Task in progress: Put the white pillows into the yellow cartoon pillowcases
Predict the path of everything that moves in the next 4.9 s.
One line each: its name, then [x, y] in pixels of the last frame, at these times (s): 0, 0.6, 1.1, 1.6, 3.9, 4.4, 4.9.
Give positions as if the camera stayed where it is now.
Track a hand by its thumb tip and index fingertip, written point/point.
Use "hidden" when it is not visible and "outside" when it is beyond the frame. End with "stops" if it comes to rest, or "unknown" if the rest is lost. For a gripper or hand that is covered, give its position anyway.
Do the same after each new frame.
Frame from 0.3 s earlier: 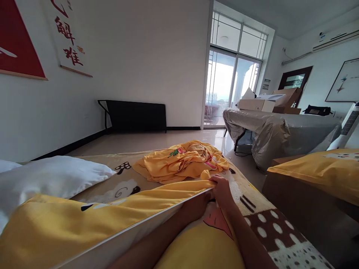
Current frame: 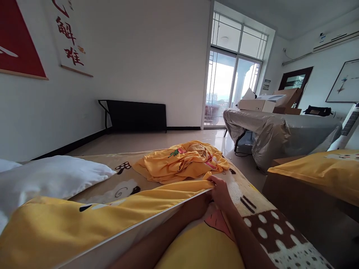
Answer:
yellow cartoon pillowcase: [121, 215] [120, 216] [119, 217] [118, 219] [116, 220] [113, 218] [135, 208]
white pillow: [123, 241] [129, 243] [127, 244] [127, 245] [122, 248] [137, 239] [153, 229]
left hand: [210, 196]/[215, 191] [213, 210]/[218, 199] [212, 197]/[216, 196] [209, 191]/[211, 187] [204, 190]/[205, 186] unknown
right hand: [214, 192]/[205, 185] [215, 188]/[206, 183] [214, 188]/[207, 187] [211, 187]/[205, 186] [213, 192]/[205, 188] [205, 195]/[196, 192] [216, 182]/[210, 186]

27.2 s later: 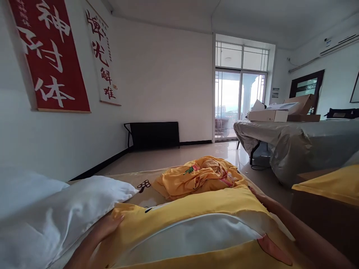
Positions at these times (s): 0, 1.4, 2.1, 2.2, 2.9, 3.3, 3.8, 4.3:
yellow cartoon pillowcase: [194, 209] [197, 214] [198, 265] outside [194, 267] outside [195, 260] [195, 254]
white pillow: [194, 235] [196, 243] [198, 238] [198, 240] [194, 248] [202, 246] stops

